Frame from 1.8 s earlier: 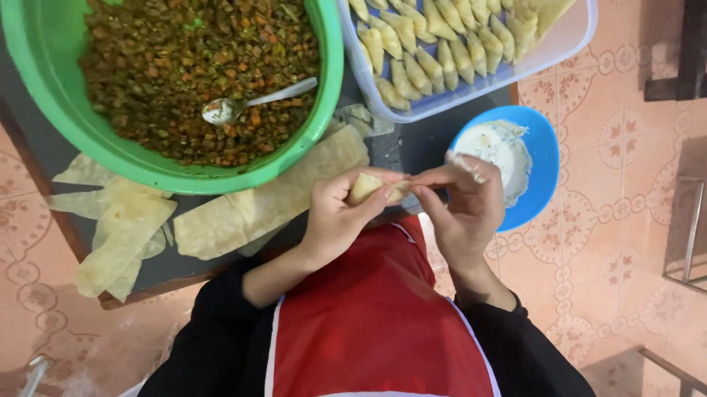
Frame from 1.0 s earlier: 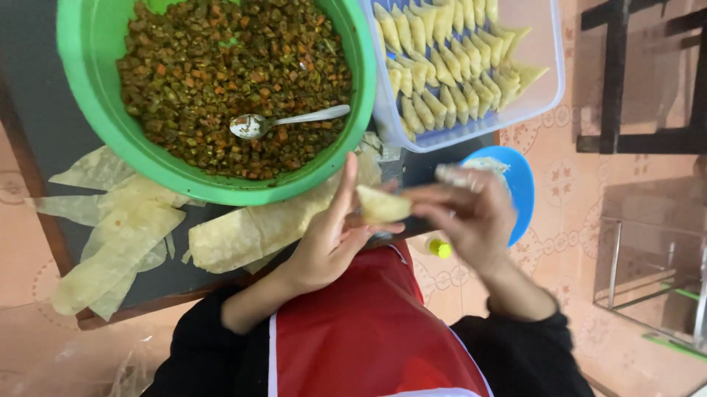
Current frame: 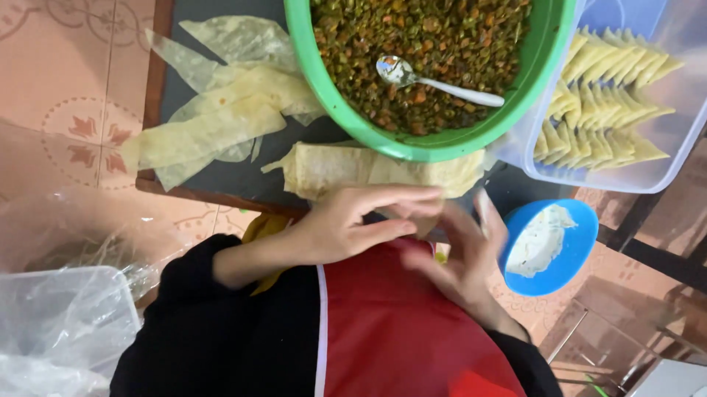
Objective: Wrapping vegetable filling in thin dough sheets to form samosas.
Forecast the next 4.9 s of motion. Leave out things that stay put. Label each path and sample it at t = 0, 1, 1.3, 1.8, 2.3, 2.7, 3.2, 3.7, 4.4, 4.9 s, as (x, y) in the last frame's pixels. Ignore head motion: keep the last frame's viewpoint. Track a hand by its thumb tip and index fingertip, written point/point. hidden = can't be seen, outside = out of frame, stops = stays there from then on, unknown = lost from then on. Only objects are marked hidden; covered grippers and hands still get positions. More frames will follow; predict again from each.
metal spoon: (431, 83) (431, 83) (431, 83) (431, 83) (431, 83) (431, 83) (436, 70) (441, 99) (485, 124) (396, 62)
thin dough sheet / samosa: (425, 215) (430, 232) (444, 224) (434, 228) (438, 210) (406, 235) (268, 116) (317, 109) (403, 100) (387, 136)
left hand: (412, 230)/(438, 193) (415, 226)/(433, 213) (414, 216)/(437, 172) (413, 211)/(456, 192) (418, 190)/(439, 188) (382, 246)/(420, 211) (248, 151)/(221, 80) (291, 137)/(286, 87) (372, 129)/(378, 80) (382, 179)/(381, 135)
right hand: (409, 250)/(467, 201) (491, 215)/(538, 196) (433, 229)/(500, 165) (441, 222)/(488, 186) (441, 239)/(505, 237) (446, 225)/(485, 180) (458, 79)/(452, 55) (465, 105)/(464, 77) (494, 157)/(519, 165) (430, 227)/(492, 137)

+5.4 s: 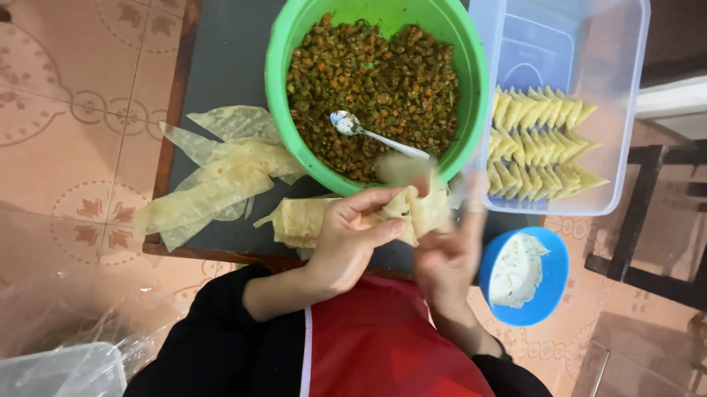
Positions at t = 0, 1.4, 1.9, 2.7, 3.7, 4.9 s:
thin dough sheet / samosa: (414, 207) (475, 274) (465, 271) (458, 251) (471, 248) (445, 224)
left hand: (399, 226)/(404, 192) (466, 293)/(484, 277) (453, 267)/(451, 265) (461, 270)/(468, 244) (473, 267)/(485, 225) (452, 229)/(460, 219)
right hand: (439, 249)/(509, 188) (488, 266)/(480, 212) (488, 281)/(525, 245) (537, 277)/(537, 267) (506, 262)/(541, 232) (469, 239)/(519, 216)

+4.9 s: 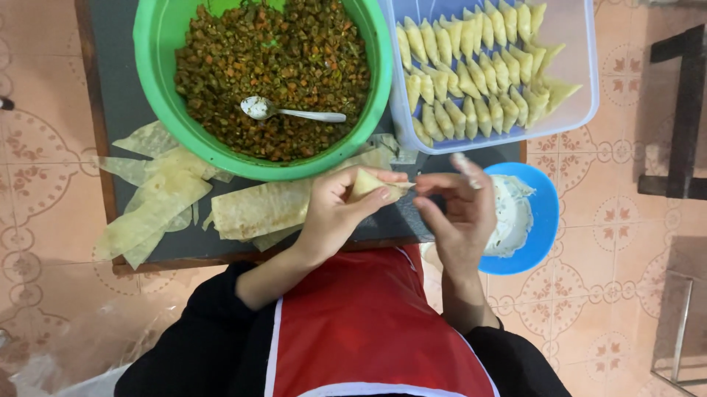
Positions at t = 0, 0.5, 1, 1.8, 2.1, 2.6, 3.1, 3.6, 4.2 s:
thin dough sheet / samosa: (378, 187) (368, 184) (440, 139) (549, 12) stops
thin dough sheet / samosa: hidden hidden hidden (259, 205) (259, 205) (252, 204) (269, 210) (284, 209) (286, 206)
left hand: (388, 191)/(396, 178) (362, 182)/(369, 163) (364, 217)/(362, 152) (241, 219)/(246, 214) (226, 208)/(210, 200) (237, 216)/(209, 219) (295, 230)/(289, 227) (312, 226)/(289, 207) (210, 225)/(199, 190)
right hand: (418, 197)/(463, 158) (404, 205)/(432, 199) (483, 140)/(496, 119) (380, 183)/(377, 176) (347, 194)/(351, 186) (353, 188)/(357, 180) (319, 229)/(333, 195) (318, 222)/(328, 190) (333, 203)/(348, 188)

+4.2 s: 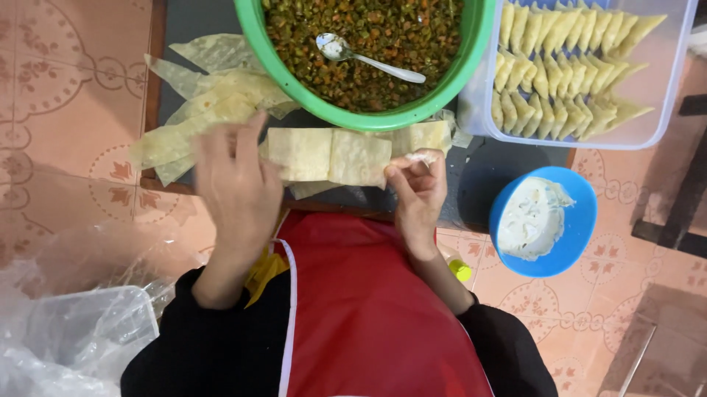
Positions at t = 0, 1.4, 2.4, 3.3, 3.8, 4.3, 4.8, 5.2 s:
metal spoon: (365, 60) (365, 60) (365, 60) (371, 68) (373, 63) (370, 114) (411, 92) (397, 79)
thin dough sheet / samosa: (360, 158) (471, 222) (456, 162) (337, 93) outside outside outside (338, 12)
left hand: (273, 156)/(279, 114) (421, 217)/(435, 192) (420, 145)/(454, 127) (325, 155)/(348, 109) (233, 73)/(208, 10) (240, 46)/outside (314, 74)/(309, 25) (329, 89)/(335, 38)
right hand: (390, 169)/(412, 158) (454, 230)/(516, 155) (455, 194)/(507, 151) (389, 68)/(386, 14) (370, 56)/(357, 28) (364, 96)/(358, 69) (415, 71)/(431, 33) (390, 89)/(409, 37)

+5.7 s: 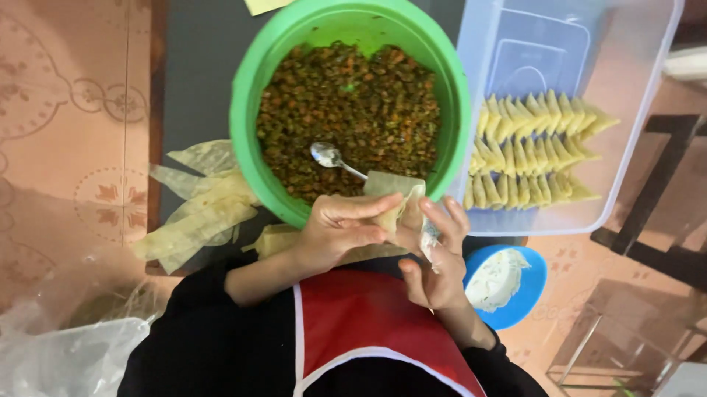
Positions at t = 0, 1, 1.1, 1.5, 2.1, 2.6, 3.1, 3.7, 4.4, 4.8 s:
thin dough sheet / samosa: (395, 204) (501, 265) (505, 272) (483, 289) (510, 300) (472, 307) (463, 284) (465, 294) (470, 282) (465, 300)
left hand: (380, 231)/(391, 196) (503, 265)/(515, 217) (504, 275)/(520, 221) (474, 266)/(471, 281) (502, 317)/(515, 311) (466, 304)/(461, 306) (459, 306)/(460, 252) (457, 307)/(472, 275) (459, 301)/(470, 254) (452, 313)/(477, 273)
right hand: (405, 261)/(431, 221) (534, 283)/(614, 278) (484, 275)/(547, 249) (505, 305)/(521, 302) (535, 316)/(508, 257) (483, 317)/(523, 295) (526, 307)/(529, 282) (494, 297)/(494, 290) (543, 322)/(534, 306) (511, 315)/(528, 291)

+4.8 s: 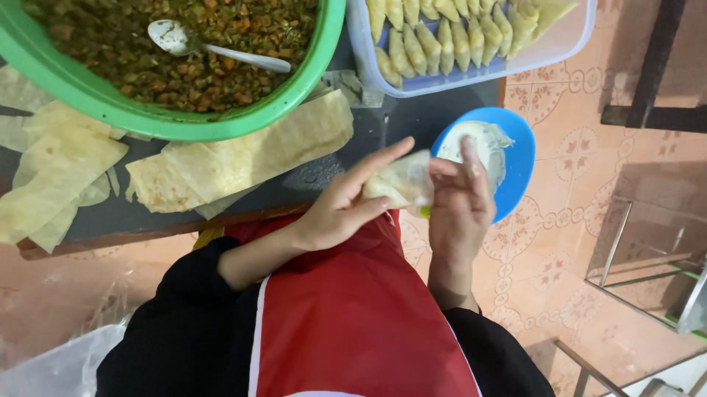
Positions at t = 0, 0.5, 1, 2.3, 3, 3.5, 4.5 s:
thin dough sheet / samosa: (400, 182) (369, 176) (381, 180) outside outside stops
thin dough sheet: hidden hidden hidden (236, 169) (227, 151) (436, 148) (349, 175)
left hand: (388, 201)/(401, 140) (363, 175)/(347, 111) (384, 198)/(393, 171) (336, 211)/(346, 141) (184, 166)/(163, 168) (233, 182)/(254, 177) (325, 195)/(339, 166)
right hand: (461, 185)/(473, 147) (387, 220)/(405, 206) (389, 191)/(432, 147) outside (322, 167)/(284, 140) (498, 149)/(516, 155) (362, 168)/(381, 109)

